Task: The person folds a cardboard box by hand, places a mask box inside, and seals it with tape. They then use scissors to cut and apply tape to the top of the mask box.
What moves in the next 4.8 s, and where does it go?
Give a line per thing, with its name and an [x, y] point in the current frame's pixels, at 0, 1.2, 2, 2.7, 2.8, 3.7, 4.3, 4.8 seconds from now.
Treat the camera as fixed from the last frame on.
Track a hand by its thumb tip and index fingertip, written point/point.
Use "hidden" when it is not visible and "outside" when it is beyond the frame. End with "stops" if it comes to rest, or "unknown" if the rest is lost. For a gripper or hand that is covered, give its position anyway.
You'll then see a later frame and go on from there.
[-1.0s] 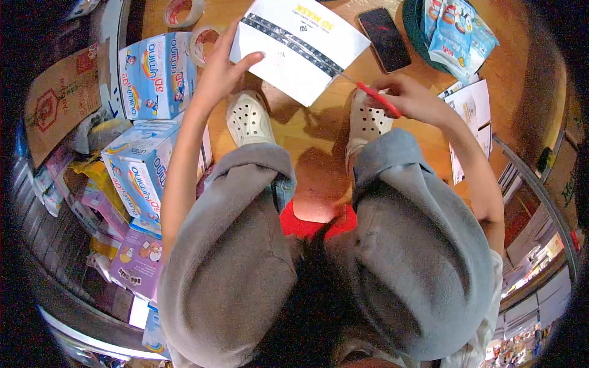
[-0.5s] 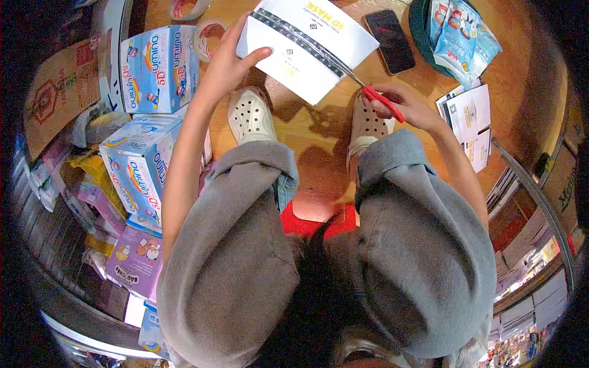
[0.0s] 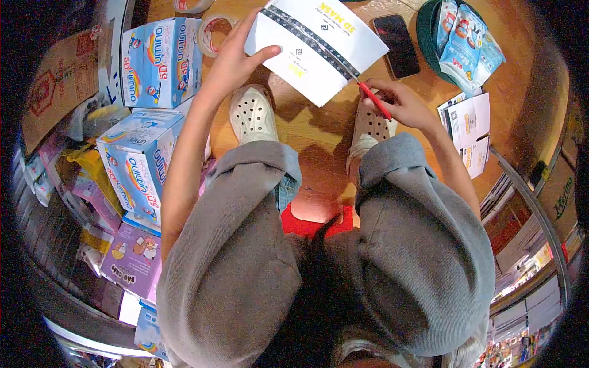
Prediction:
red-handled scissors: [364, 88] [358, 52] [387, 98] [375, 89] [375, 88] [351, 73] [327, 55] [325, 47]
left hand: [279, 49]/[258, 12] [288, 54]/[271, 13] [295, 88]/[336, 55] [295, 88]/[328, 57] [296, 81]/[324, 61] [290, 57]/[256, 20] stops
right hand: [365, 104]/[359, 93] [360, 74]/[353, 64] [396, 110]/[387, 111] [382, 102]/[377, 110] [380, 103]/[374, 107] [350, 87]/[343, 83] [322, 66]/[324, 73] [319, 59]/[327, 67]

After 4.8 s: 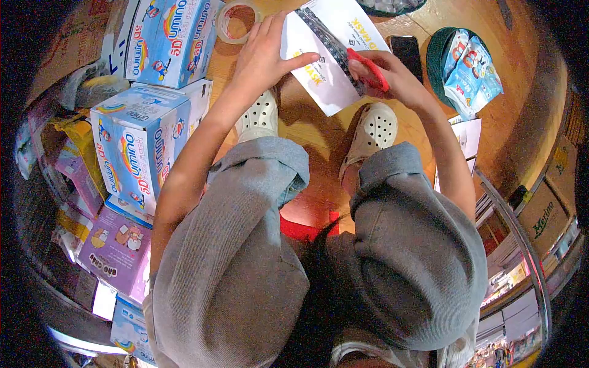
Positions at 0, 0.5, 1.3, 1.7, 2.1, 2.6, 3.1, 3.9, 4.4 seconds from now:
white 5D mask box: [335, 52] [336, 53] [333, 50] [333, 50] [333, 49] [334, 50] [339, 57] [343, 57] [348, 67]
red-handled scissors: [353, 55] [349, 30] [343, 35] outside outside outside [352, 2] [395, 65] [403, 102]
left hand: [314, 58]/[286, 13] [314, 58]/[285, 12] [314, 56]/[284, 11] [314, 56]/[284, 13] [315, 56]/[285, 14] [315, 55]/[286, 13] [317, 60]/[292, 14] [344, 87]/[362, 69] [357, 84]/[354, 77]
right hand: [349, 66]/[349, 75] [343, 30]/[357, 58] [340, 31]/[349, 63] outside/[331, 13] outside/[333, 0] outside [354, 18]/outside [376, 91]/[396, 64] [408, 119]/[412, 87]

